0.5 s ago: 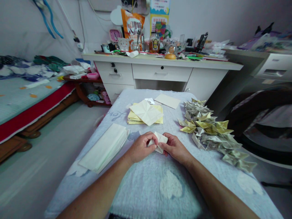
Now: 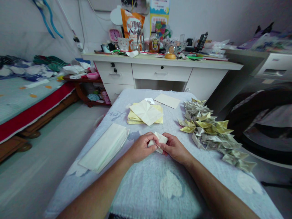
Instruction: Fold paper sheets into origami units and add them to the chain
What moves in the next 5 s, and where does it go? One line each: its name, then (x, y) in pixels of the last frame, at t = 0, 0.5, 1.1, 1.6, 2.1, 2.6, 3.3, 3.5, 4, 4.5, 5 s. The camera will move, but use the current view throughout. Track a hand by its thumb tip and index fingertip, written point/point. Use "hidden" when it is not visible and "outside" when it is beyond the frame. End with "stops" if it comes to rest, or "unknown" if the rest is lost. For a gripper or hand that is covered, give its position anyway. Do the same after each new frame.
small folded cream origami paper: (159, 142) (159, 142) (159, 142) (160, 140) (160, 140) (159, 141) (157, 140) (156, 138) (156, 137) (159, 140) (159, 141)
left hand: (156, 146)/(158, 146) (155, 146)/(157, 147) (156, 147)/(157, 147) (155, 146)/(159, 146) (154, 145)/(157, 146) (156, 147)/(156, 148) (154, 143)/(156, 136) (155, 143)/(154, 125) (157, 139)/(155, 132) (156, 136)/(158, 135) (157, 139)/(158, 142)
right hand: (158, 144)/(160, 143) (157, 145)/(160, 143) (156, 148)/(159, 144) (158, 142)/(162, 141) (158, 144)/(161, 140) (157, 146)/(159, 143) (159, 143)/(161, 142) (159, 144)/(160, 141) (166, 140)/(163, 134) (162, 138)/(161, 140) (160, 139)/(161, 137)

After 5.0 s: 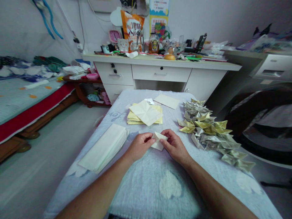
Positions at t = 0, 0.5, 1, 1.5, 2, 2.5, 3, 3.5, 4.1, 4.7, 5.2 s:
small folded cream origami paper: (158, 141) (158, 142) (158, 144) (159, 147) (159, 148) (160, 148) (160, 149) (161, 150) (159, 150) (157, 150) (154, 147)
left hand: (156, 140)/(157, 143) (157, 148)/(156, 133) (153, 144)/(154, 140) (157, 142)/(156, 145) (158, 143)/(157, 146) (158, 145)/(159, 147) (159, 145)/(159, 148) (159, 147)/(158, 149) (159, 143)/(154, 146) (156, 138)/(153, 143) (155, 137)/(152, 141)
right hand: (160, 139)/(161, 137) (160, 139)/(162, 140) (157, 140)/(159, 139) (158, 140)/(161, 143) (156, 142)/(161, 142) (157, 139)/(160, 141) (157, 143)/(160, 142) (159, 137)/(161, 144) (160, 138)/(162, 145) (159, 140)/(161, 148) (157, 141)/(161, 148)

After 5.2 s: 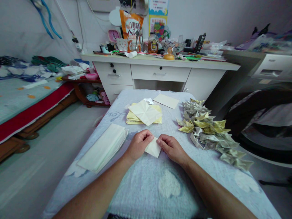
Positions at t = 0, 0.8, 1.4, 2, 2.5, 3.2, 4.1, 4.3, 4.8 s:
small folded cream origami paper: (153, 147) (156, 134) (158, 139) (157, 144) (157, 140) (155, 137) (156, 141) stops
left hand: (154, 136)/(151, 141) (152, 133)/(149, 135) (157, 138)/(158, 144) (157, 140)/(156, 142) (154, 139)/(153, 137) (153, 136)/(154, 135) (153, 141)/(155, 138) (152, 141)/(155, 138) (154, 143)/(155, 146)
right hand: (157, 140)/(160, 148) (160, 136)/(161, 140) (161, 134)/(164, 142) (161, 135)/(163, 142) (164, 141)/(160, 133) (161, 145)/(155, 138) (162, 140)/(158, 140) (161, 141)/(158, 141) (159, 144)/(156, 144)

